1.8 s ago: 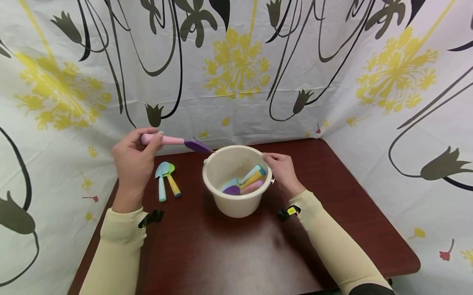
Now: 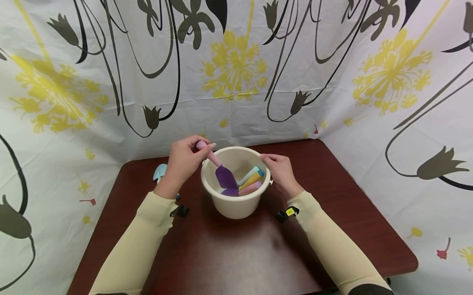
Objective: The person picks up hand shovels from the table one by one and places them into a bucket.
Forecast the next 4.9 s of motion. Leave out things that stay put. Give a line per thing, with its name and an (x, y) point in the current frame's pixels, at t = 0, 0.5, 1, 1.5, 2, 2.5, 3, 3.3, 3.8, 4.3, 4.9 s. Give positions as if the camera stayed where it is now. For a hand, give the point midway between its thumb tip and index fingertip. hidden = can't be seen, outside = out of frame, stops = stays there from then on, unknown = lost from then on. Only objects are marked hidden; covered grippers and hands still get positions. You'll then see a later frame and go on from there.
purple shovel with pink handle: (218, 166) (222, 172) (224, 174) (225, 177) (227, 180) (227, 179) (230, 178) (231, 177) stops
left hand: (217, 147) (227, 153) (232, 158) (234, 162) (237, 168) (237, 169) (239, 166) (240, 165) (241, 162) (243, 159) (243, 158)

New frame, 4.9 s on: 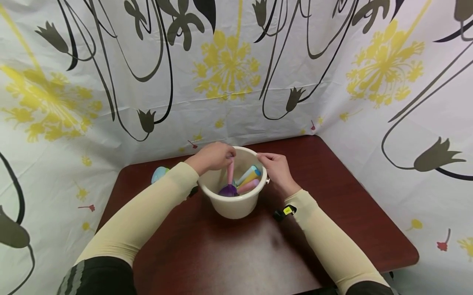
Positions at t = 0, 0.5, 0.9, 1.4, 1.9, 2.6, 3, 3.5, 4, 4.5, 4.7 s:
light blue shovel: (157, 174) (157, 174) (157, 174) (157, 174) (157, 174) (154, 184) (154, 184) (155, 183) (152, 184) (148, 181) (147, 180)
left hand: (239, 158) (230, 150) (203, 146) (169, 166) (159, 187) (161, 197) (164, 201) (162, 199) (157, 197) (150, 194) (147, 191)

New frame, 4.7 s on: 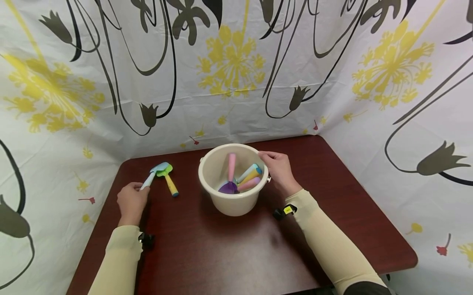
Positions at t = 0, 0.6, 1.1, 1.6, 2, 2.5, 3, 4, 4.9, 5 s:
light blue shovel: (152, 175) (149, 173) (148, 171) (147, 170) (149, 169) (150, 168) (153, 171) (158, 171) (165, 164) (166, 162)
left hand: (148, 187) (143, 180) (139, 175) (136, 173) (137, 168) (138, 163) (143, 162) (150, 153) (159, 142) (161, 140)

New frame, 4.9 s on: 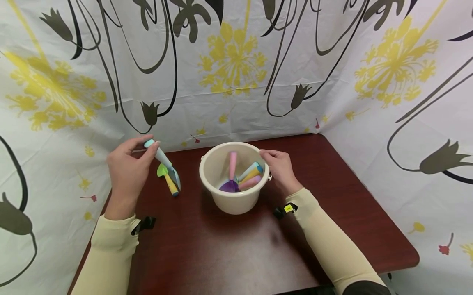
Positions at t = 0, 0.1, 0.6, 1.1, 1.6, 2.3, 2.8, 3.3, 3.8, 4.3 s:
light blue shovel: (166, 162) (167, 161) (176, 151) (194, 141) (205, 142) (212, 154) (217, 164) (219, 167) (223, 171) (224, 175)
left hand: (160, 140) (162, 139) (168, 128) (188, 118) (204, 119) (219, 132) (225, 143) (228, 147) (231, 153) (233, 158)

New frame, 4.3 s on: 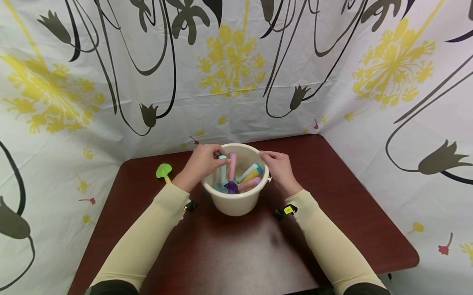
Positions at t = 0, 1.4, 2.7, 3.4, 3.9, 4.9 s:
left hand: (233, 160) (231, 156) (199, 147) (175, 181) (176, 194) (172, 195)

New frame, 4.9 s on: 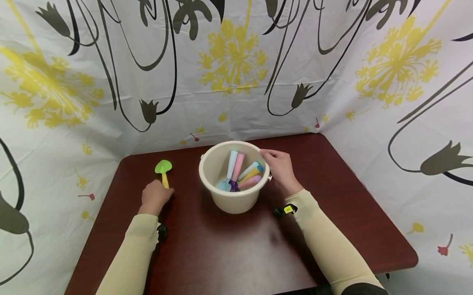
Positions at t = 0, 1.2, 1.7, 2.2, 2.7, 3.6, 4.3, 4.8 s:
green shovel with yellow handle: (164, 176) (161, 175) (159, 172) (156, 169) stops
left hand: (172, 193) (163, 186) (158, 179) (153, 174) (150, 170) (150, 165) (150, 161) (151, 158)

